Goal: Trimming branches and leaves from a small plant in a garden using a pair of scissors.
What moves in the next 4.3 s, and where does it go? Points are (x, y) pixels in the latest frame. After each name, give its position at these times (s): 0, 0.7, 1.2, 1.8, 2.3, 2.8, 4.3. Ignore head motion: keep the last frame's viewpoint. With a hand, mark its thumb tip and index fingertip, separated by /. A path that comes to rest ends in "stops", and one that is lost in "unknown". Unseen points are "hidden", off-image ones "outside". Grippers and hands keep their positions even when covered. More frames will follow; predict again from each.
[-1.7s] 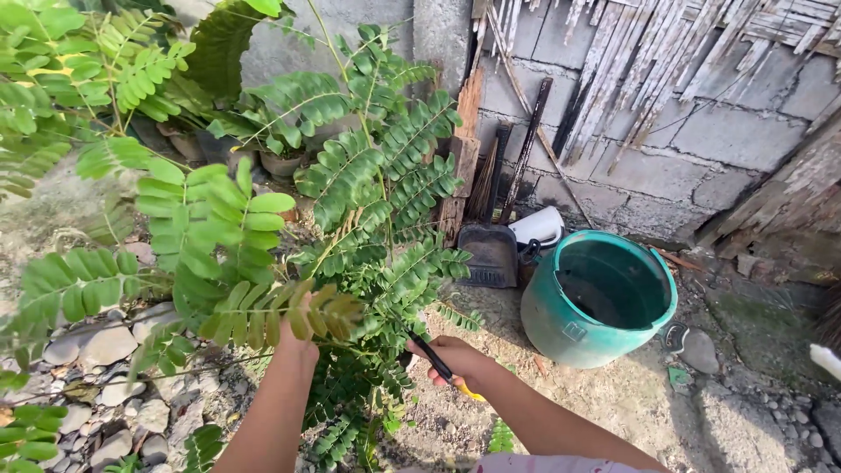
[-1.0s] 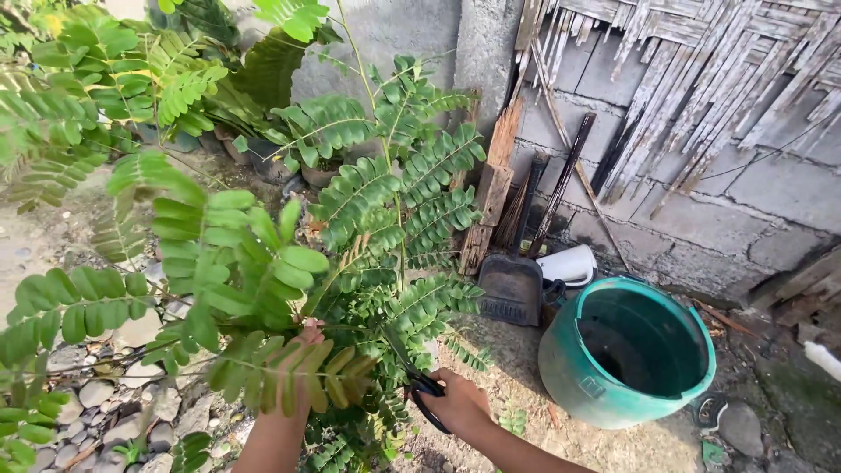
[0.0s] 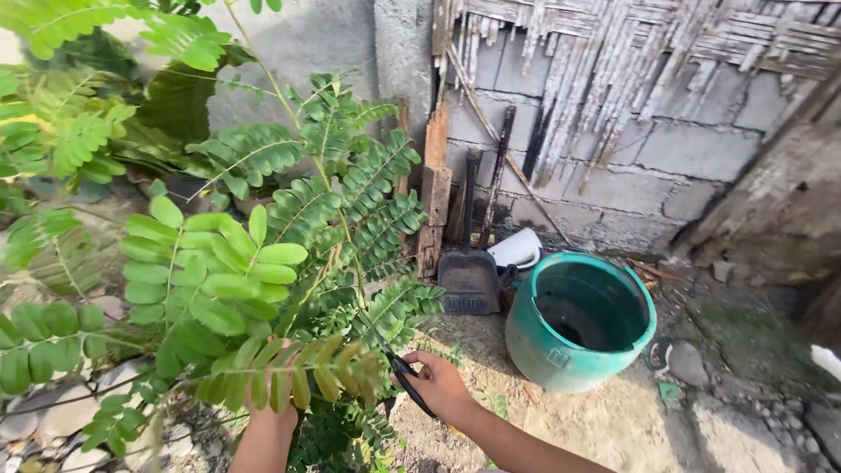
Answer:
black-handled scissors: (398, 367) (395, 425) (360, 404) (353, 414) (341, 416) (335, 416) (387, 362)
bunch of light green leafy branches: (217, 302) (222, 313) (220, 331) (214, 333) (226, 348) (230, 352) (246, 346)
left hand: (272, 339)/(278, 337) (314, 340)/(314, 335) (312, 346)/(309, 341) (302, 350)/(296, 346) (282, 364)/(302, 352) (308, 362)/(305, 353) (295, 359)/(307, 346)
right hand: (393, 377)/(399, 369) (385, 412)/(384, 401) (358, 416)/(349, 405) (357, 434)/(354, 426) (364, 459)/(360, 437) (357, 462)/(354, 441) (414, 397)/(404, 388)

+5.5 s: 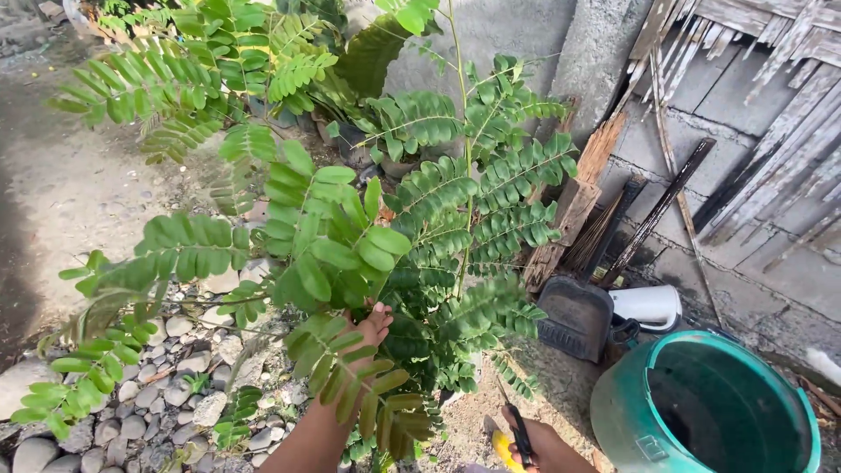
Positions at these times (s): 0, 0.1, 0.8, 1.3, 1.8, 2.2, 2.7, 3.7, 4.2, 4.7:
black-handled scissors: (515, 420) (504, 422) (451, 374) (449, 373) (447, 384) (447, 407) hidden hidden (488, 400) (467, 398)
bunch of light green leafy branches: (302, 269) (304, 267) (338, 295) (331, 292) (317, 286) (320, 275) (367, 287) (339, 291) (299, 265) (366, 243)
left hand: (379, 305)/(377, 304) (380, 303)/(380, 303) (374, 326)/(389, 314) (404, 325)/(402, 315) (388, 310)/(393, 312) (383, 320)/(388, 312) (394, 313)/(409, 308) (376, 308)/(379, 301) (369, 305)/(370, 306) (403, 310)/(396, 297)
right hand: (505, 406)/(514, 435) (496, 410)/(506, 438) (451, 375)/(447, 395) (449, 372)/(449, 403) (446, 380)/(445, 407) (442, 371)/(437, 390) (464, 391)/(449, 392) (447, 389)/(453, 405) (483, 386)/(483, 410) (462, 389)/(455, 408)

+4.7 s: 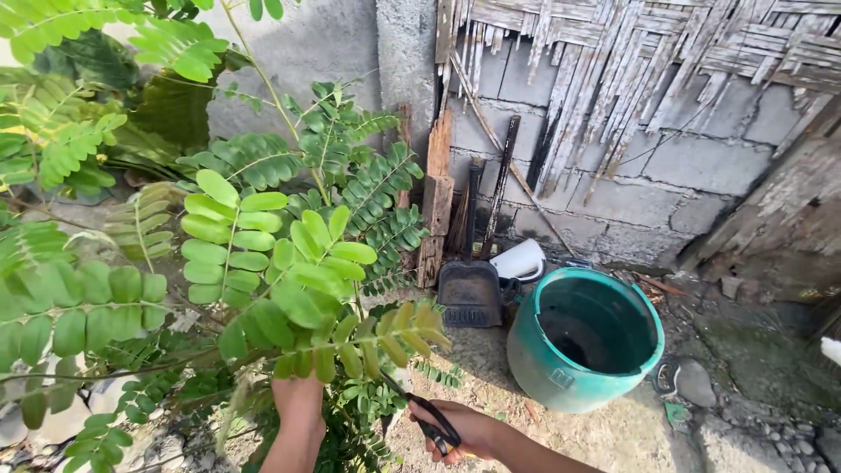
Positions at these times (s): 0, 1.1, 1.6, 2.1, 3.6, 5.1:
black-handled scissors: (418, 407) (392, 396) (389, 395) (393, 403) (401, 394) (411, 414)
bunch of light green leafy branches: (256, 300) (230, 342) (206, 380) (209, 378) (221, 348) (192, 355)
left hand: (324, 352)/(312, 341) (316, 365)/(320, 356) (304, 389)/(302, 383) (311, 393)/(312, 392) (305, 380)/(307, 374) (281, 383)/(294, 372)
right hand: (410, 402)/(410, 422) (375, 391)/(382, 403) (377, 388)/(381, 407) (390, 397)/(390, 422) (391, 395)/(393, 406) (393, 420)/(406, 427)

